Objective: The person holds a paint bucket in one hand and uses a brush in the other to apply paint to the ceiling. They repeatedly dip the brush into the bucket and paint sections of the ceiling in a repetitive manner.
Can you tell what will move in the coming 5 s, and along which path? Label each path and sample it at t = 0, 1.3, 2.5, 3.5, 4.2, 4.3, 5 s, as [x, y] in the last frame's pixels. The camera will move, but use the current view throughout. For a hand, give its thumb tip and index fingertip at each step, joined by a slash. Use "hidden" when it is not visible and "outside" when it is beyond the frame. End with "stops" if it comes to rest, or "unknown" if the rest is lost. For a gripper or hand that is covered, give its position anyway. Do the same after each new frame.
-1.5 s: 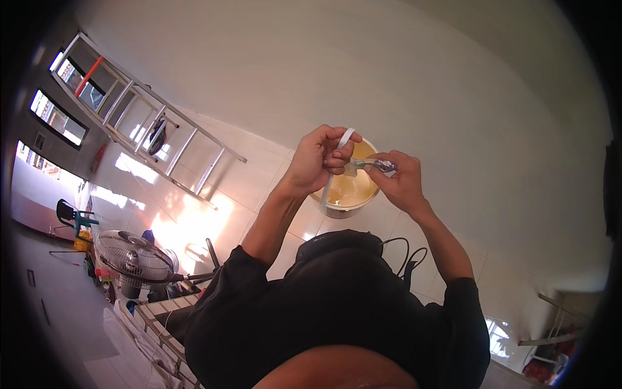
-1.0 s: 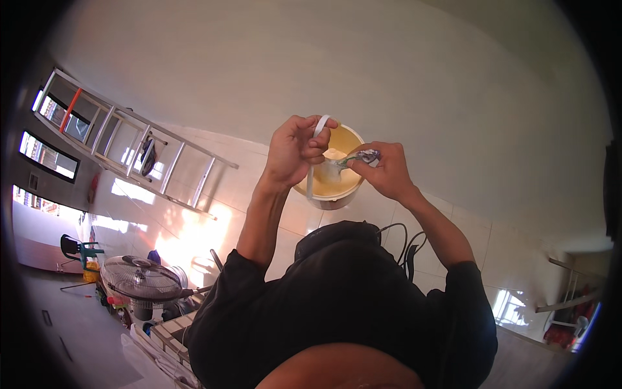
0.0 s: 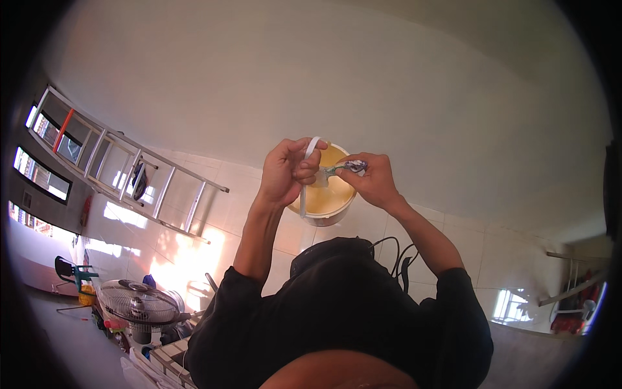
white plastic paint bucket: [324, 190] [326, 181] [313, 177] [324, 182] [312, 176] [311, 177] [293, 176]
flat paintbrush with green handle: [333, 170] [402, 144] [406, 31] [507, 84] [443, 37] [487, 63] [325, 11]
left hand: [298, 141]/[325, 147] [278, 136]/[307, 140] [263, 141]/[289, 142] [264, 144]/[289, 142] [275, 138]/[302, 141] [272, 137]/[299, 141] [253, 139]/[280, 143]
right hand: [340, 172]/[342, 165] [420, 155]/[420, 145] [403, 46]/[412, 40] [503, 90]/[510, 90] [455, 50]/[457, 49] [494, 76]/[496, 76] [339, 23]/[345, 17]

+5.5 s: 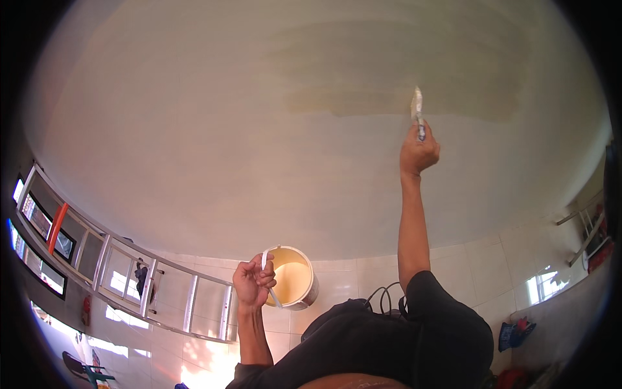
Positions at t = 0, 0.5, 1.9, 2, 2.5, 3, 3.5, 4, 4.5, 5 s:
white plastic paint bucket: [289, 278] [293, 283] [296, 282] [300, 282] [313, 280] [319, 273] [325, 275] [331, 268] [327, 262] [330, 263]
flat paintbrush with green handle: [419, 115] [293, 127] [308, 263] [311, 262] [324, 261] [331, 253] [329, 253] [345, 253] [341, 244] [340, 256]
left hand: [251, 261]/[271, 256] [248, 261]/[268, 257] [275, 251]/[300, 252] [279, 250]/[303, 252] [291, 247]/[316, 248] [290, 242]/[314, 243] [291, 248]/[316, 247] [304, 236]/[329, 239] [309, 228]/[327, 234] [307, 226]/[325, 233]
right hand: [410, 122]/[417, 118] [299, 135]/[302, 128] [314, 265]/[318, 262] [315, 266]/[319, 264] [330, 263]/[334, 261] [338, 261]/[338, 253] [337, 258]/[337, 250] [352, 256]/[353, 249] [347, 250]/[348, 243] [348, 255]/[348, 249]

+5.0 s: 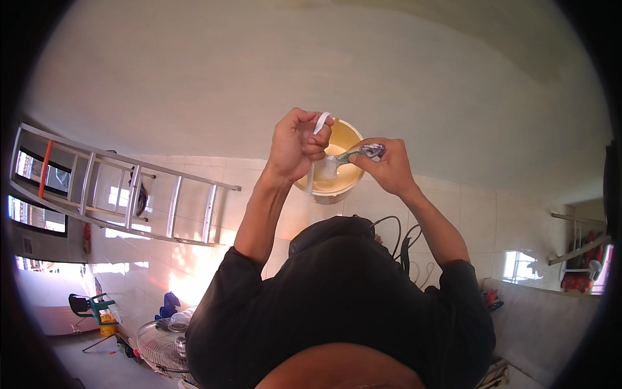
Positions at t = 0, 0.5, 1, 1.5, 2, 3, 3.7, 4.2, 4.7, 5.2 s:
white plastic paint bucket: [331, 164] [333, 166] [337, 168] [337, 167] [329, 155] [318, 158] [321, 162] [316, 169] [319, 161] [340, 157]
flat paintbrush with green handle: [344, 158] [357, 139] [340, 165] [366, 147] [408, 45] [331, 6] [412, 17] [497, 67] [500, 98] [362, 141]
left hand: [308, 111]/[331, 124] [307, 115]/[332, 127] [312, 112]/[338, 126] [304, 111]/[330, 123] [282, 111]/[312, 120] [264, 122]/[295, 126] [259, 126]/[289, 129] [254, 130]/[279, 133] [280, 127]/[305, 133] [321, 106]/[349, 119]
right hand: [354, 159]/[355, 152] [360, 148]/[362, 137] [349, 163]/[349, 157] [380, 151]/[379, 141] [423, 60]/[424, 55] [342, 21]/[348, 11] [414, 36]/[424, 28] [503, 78]/[505, 78] [512, 112]/[512, 109] [375, 138]/[375, 134]

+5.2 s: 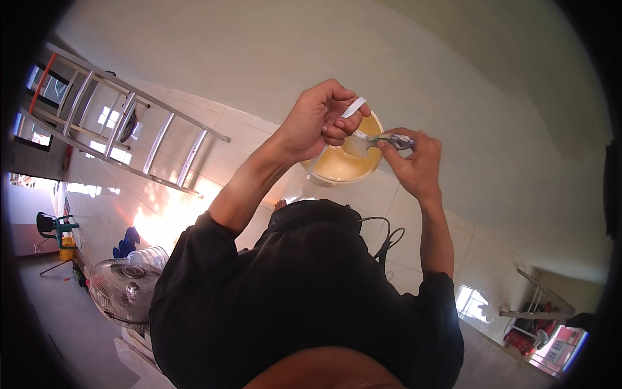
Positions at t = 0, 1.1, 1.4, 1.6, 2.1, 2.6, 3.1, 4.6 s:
white plastic paint bucket: [344, 154] [367, 162] [372, 161] [374, 161] [368, 156] [368, 156] [364, 158] [347, 143]
flat paintbrush with green handle: [371, 142] [371, 148] [373, 141] [381, 141] [361, 156] [391, 137] [362, 155] [454, 118]
left hand: [343, 90]/[368, 116] [367, 92]/[388, 118] [363, 94]/[385, 119] [359, 97]/[383, 124] [368, 87]/[391, 118] [362, 96]/[386, 125] [365, 91]/[388, 120] [314, 77]/[346, 101]
right hand: [387, 144]/[388, 138] [376, 150]/[381, 145] [374, 149]/[379, 142] [380, 150]/[386, 144] [375, 156]/[375, 151] [390, 148]/[397, 140] [376, 153]/[375, 148] [466, 135]/[466, 128]

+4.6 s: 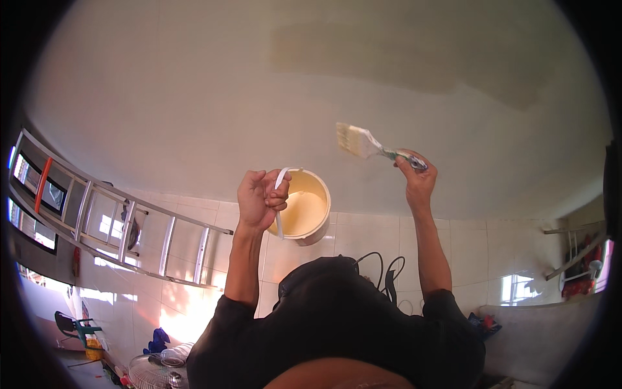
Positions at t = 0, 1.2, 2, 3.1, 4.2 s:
white plastic paint bucket: [298, 207] [253, 212] [244, 217] [244, 216] [253, 213]
flat paintbrush with green handle: [380, 150] [286, 98] [289, 95] [370, 146] [284, 192]
left hand: [259, 169]/[288, 178] [205, 185]/[229, 189] [197, 191]/[219, 195] [206, 189]/[229, 192] [241, 170]/[264, 182]
right hand: [395, 158]/[395, 151] [295, 114]/[300, 105] [287, 114]/[293, 104] [389, 153]/[391, 148] [284, 198]/[286, 191]

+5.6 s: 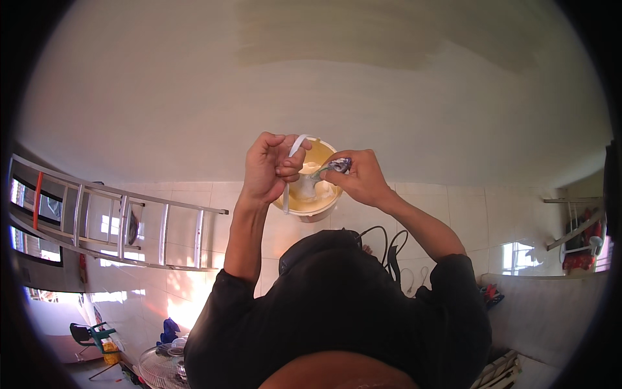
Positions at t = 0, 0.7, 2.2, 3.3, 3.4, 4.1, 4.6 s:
white plastic paint bucket: [309, 183] [311, 189] [313, 185] [270, 186] [262, 186] [223, 202] [231, 192]
flat paintbrush with green handle: [317, 176] [330, 165] [318, 189] [456, 105] [439, 101] [305, 80] [369, 85]
left hand: [279, 134]/[308, 147] [283, 139]/[313, 155] [287, 135]/[318, 151] [204, 160]/[233, 161] [199, 162]/[225, 161] [171, 175]/[193, 177] [179, 172]/[202, 174]
right hand: [326, 175]/[329, 169] [336, 175]/[336, 165] [329, 187]/[326, 178] [455, 113]/[458, 111] [435, 110]/[441, 108] [310, 96]/[315, 86] [359, 97]/[370, 91]

